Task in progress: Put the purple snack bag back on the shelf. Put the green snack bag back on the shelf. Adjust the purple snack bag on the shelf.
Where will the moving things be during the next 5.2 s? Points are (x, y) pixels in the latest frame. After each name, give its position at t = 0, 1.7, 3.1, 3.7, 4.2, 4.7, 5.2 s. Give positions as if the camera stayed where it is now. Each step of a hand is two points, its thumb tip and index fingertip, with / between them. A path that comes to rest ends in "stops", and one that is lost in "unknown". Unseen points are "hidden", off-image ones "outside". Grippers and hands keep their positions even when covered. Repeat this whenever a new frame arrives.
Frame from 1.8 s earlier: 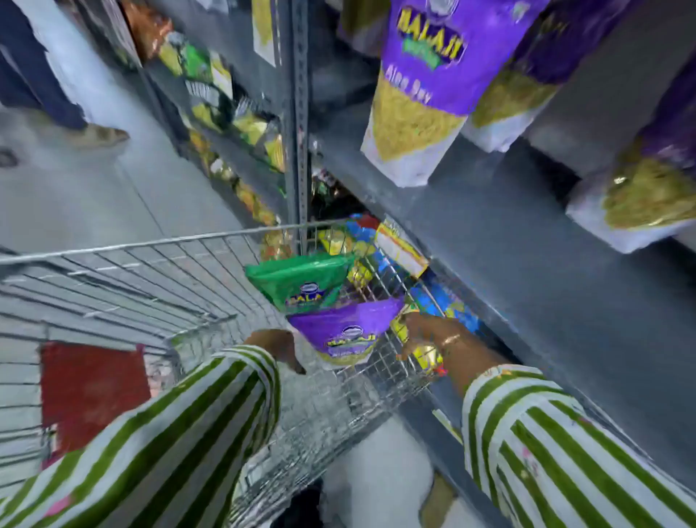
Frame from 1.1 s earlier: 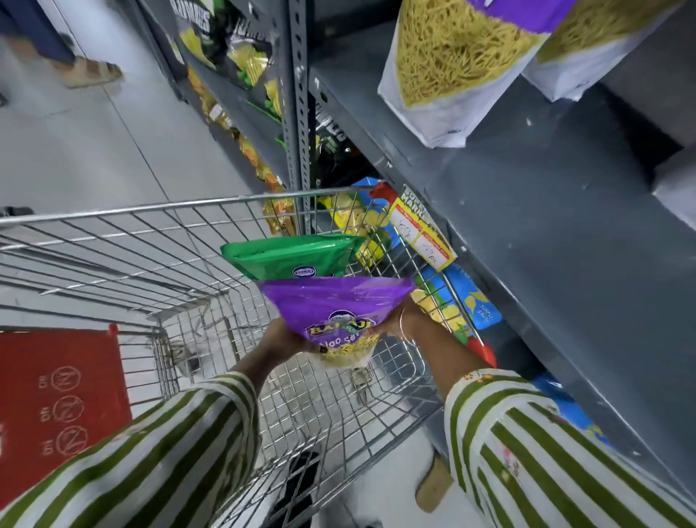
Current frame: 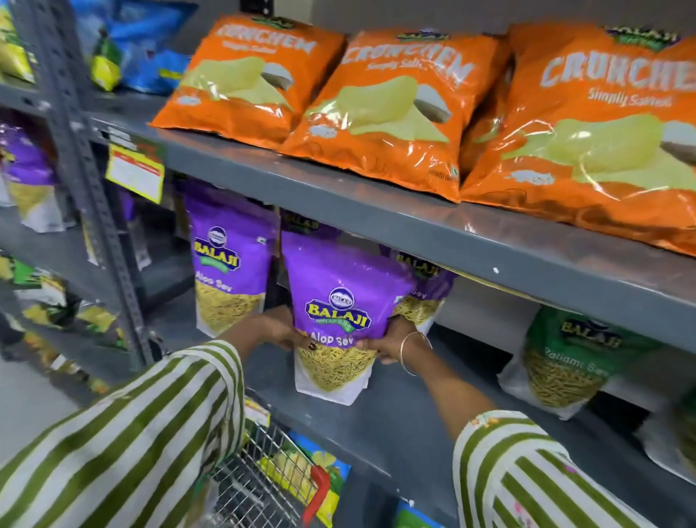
purple Balaji Aloo Sev bag: (337, 320) hidden (347, 310) (347, 310) (345, 305) (355, 339) (365, 333)
green Balaji Ratlami Sev bag: hidden (165, 477) (548, 402) (564, 397) stops
left hand: (308, 348)/(312, 333) (159, 527)/(151, 502) (501, 441)/(509, 414) (423, 415)/(409, 413) (323, 358)/(324, 325) (335, 385)/(338, 347) (338, 375)/(340, 345)
right hand: (355, 348)/(364, 337) (185, 500)/(206, 468) (541, 450)/(553, 415) (502, 450)/(521, 461) (348, 360)/(369, 328) (404, 300)/(416, 293) (363, 394)/(385, 360)

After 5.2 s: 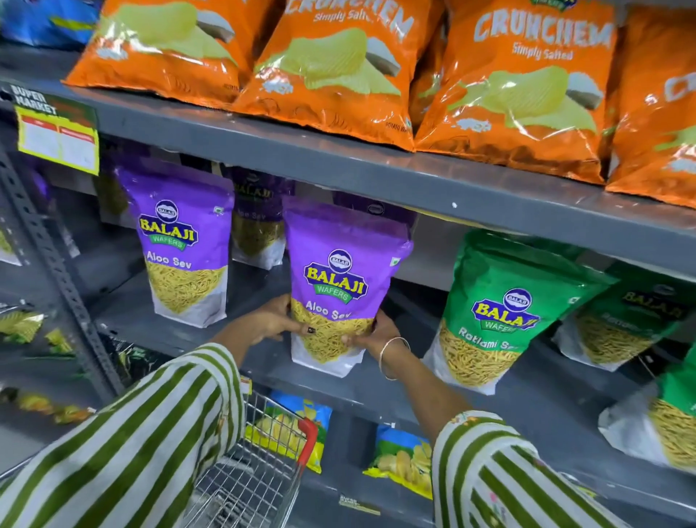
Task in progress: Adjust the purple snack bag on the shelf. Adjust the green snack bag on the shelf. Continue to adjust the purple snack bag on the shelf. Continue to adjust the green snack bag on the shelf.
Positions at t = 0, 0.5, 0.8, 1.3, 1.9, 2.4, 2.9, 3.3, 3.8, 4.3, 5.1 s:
green Balaji Ratlami Sev bag: (502, 312) (502, 312) (498, 318) (563, 351) (550, 345) (544, 344) (556, 347) stops
left hand: (314, 332)/(310, 305) (311, 379)/(302, 375) (478, 374)/(451, 323) (569, 412)/(515, 362) (529, 403)/(498, 361) (532, 404)/(490, 349) (310, 351)/(290, 350) (316, 334)/(305, 311) (203, 297)/(181, 290) (172, 271)/(164, 258) (268, 332)/(241, 324)
right hand: (340, 343)/(354, 312) (426, 402)/(437, 407) (503, 370)/(506, 337) (600, 322)/(587, 311) (552, 395)/(547, 364) (553, 413)/(548, 393) (379, 366)/(391, 335) (333, 338)/(355, 315) (247, 343)/(278, 345) (188, 280)/(220, 269) (324, 372)/(330, 368)

